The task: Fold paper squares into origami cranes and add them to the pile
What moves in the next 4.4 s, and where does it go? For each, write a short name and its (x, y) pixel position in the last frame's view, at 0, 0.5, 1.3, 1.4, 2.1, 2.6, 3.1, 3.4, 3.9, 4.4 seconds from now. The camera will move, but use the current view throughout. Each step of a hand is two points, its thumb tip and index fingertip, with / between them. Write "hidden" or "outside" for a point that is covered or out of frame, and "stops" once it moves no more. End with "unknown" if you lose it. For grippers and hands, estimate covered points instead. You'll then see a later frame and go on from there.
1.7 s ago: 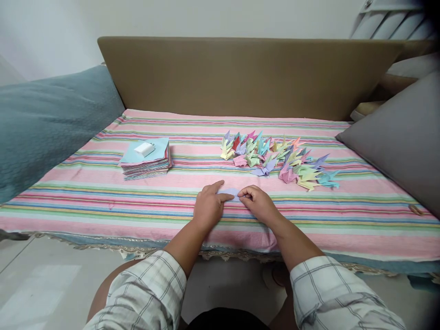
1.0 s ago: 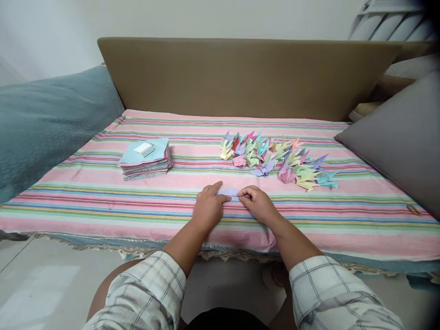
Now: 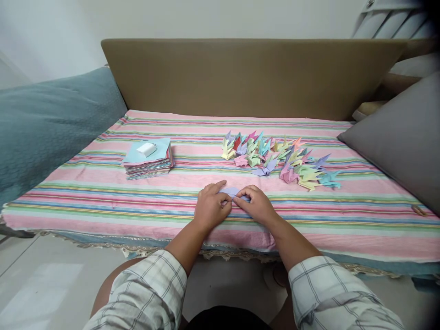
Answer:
left hand: (228, 202)/(231, 202) (229, 201)/(230, 203) (228, 198)/(228, 201) (225, 196)/(226, 199) (226, 197)/(231, 196) (225, 199)/(232, 198) (239, 214)/(235, 198) (228, 206)/(234, 200) stops
right hand: (235, 198)/(236, 198) (234, 198)/(236, 198) (233, 196)/(236, 199) (233, 196)/(236, 200) (239, 195)/(236, 194) (241, 195)/(239, 198) (243, 199)/(235, 198) (245, 205)/(237, 202) (237, 207)/(236, 206) (235, 204)/(230, 201)

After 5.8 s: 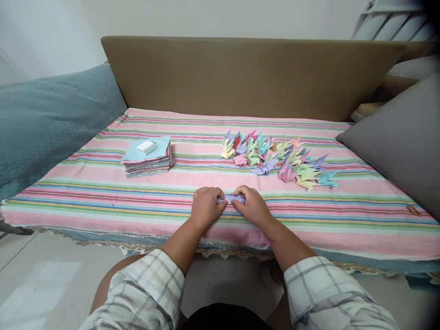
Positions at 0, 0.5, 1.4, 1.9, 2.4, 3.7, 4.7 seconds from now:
left hand: (225, 202)/(223, 201) (221, 201)/(230, 202) (218, 205)/(226, 205) (224, 213)/(234, 204) (223, 213)/(233, 204) (225, 196)/(226, 193) (226, 204)/(226, 199)
right hand: (234, 200)/(233, 196) (234, 200)/(231, 194) (237, 200)/(228, 197) (238, 200)/(229, 197) (248, 199)/(236, 196) (232, 203)/(230, 202) (233, 200)/(229, 198)

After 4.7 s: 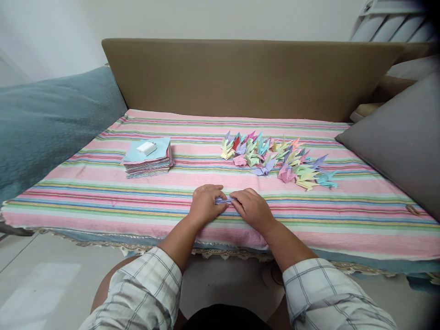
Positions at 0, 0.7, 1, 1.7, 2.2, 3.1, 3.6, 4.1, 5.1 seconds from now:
lavender folded origami paper: (226, 201) (233, 189) (231, 193) (231, 195) (231, 195) (232, 196) (232, 203) stops
left hand: (226, 204)/(226, 199) (231, 197)/(229, 188) (233, 197)/(227, 197) (230, 197)/(227, 198) (233, 202)/(229, 199) (231, 201)/(230, 195) (226, 206)/(235, 201) (227, 206)/(232, 203) (231, 209)/(229, 205)
right hand: (233, 200)/(229, 198) (236, 194)/(233, 192) (233, 197)/(232, 194) (230, 201)/(238, 194) (229, 202)/(237, 196) (237, 199)/(234, 197) (238, 199)/(230, 200) (237, 201)/(229, 199) (233, 191)/(234, 195)

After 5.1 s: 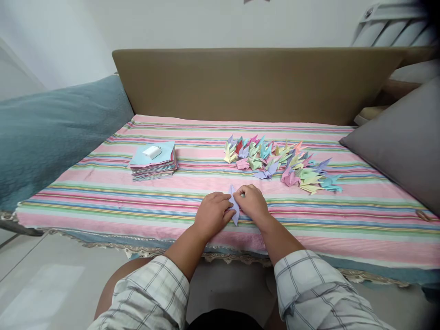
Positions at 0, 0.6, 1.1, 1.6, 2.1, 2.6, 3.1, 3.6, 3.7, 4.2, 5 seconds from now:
left hand: (234, 212)/(232, 208) (233, 211)/(232, 208) (234, 211)/(237, 206) (235, 212)/(240, 205) (235, 212)/(241, 206) (233, 211)/(238, 203) (226, 213)/(236, 204) (228, 213)/(235, 204) (228, 214)/(235, 204) (234, 206)/(235, 206) (232, 201)/(231, 203)
right hand: (236, 194)/(238, 198) (235, 190)/(238, 197) (236, 191)/(235, 189) (236, 192)/(232, 193) (238, 191)/(233, 184) (246, 200)/(235, 197) (243, 208)/(234, 206) (241, 206)/(235, 206) (240, 205)/(235, 206) (241, 209)/(235, 205) (236, 201)/(238, 203)

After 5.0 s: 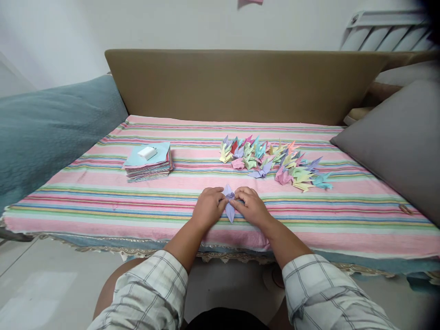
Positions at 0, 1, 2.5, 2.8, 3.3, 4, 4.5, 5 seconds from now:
left hand: (227, 200)/(226, 203) (226, 199)/(224, 199) (228, 199)/(227, 199) (229, 201)/(230, 201) (228, 206)/(233, 203) (228, 210)/(231, 206) stops
right hand: (231, 200)/(233, 202) (232, 195)/(234, 198) (232, 194)/(235, 198) (232, 193)/(235, 192) (232, 193)/(235, 195) (233, 193)/(234, 193) (236, 192)/(232, 189) (234, 196)/(234, 194)

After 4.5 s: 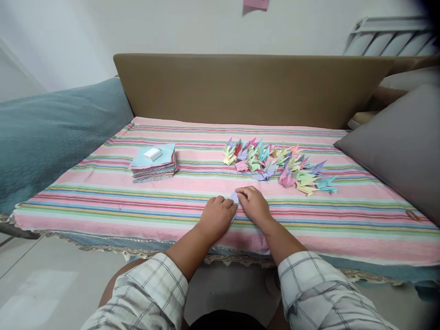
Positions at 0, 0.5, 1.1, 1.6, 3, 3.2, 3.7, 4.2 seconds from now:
lavender folded origami paper: (234, 199) (233, 205) (230, 204) (237, 204) (236, 209) (236, 206) (235, 200) (235, 198)
left hand: (232, 211)/(236, 208) (229, 211)/(238, 205) (235, 199)/(224, 193) (238, 202)/(232, 206) (234, 218)/(237, 208) (233, 212)/(235, 209) (234, 206)/(230, 213) (234, 205)/(228, 213)
right hand: (240, 193)/(235, 191) (237, 197)/(238, 196) (239, 193)/(237, 193) (240, 201)/(236, 197) (244, 212)/(234, 208) (243, 212)/(235, 209) (238, 205)/(239, 207) (238, 203)/(241, 209)

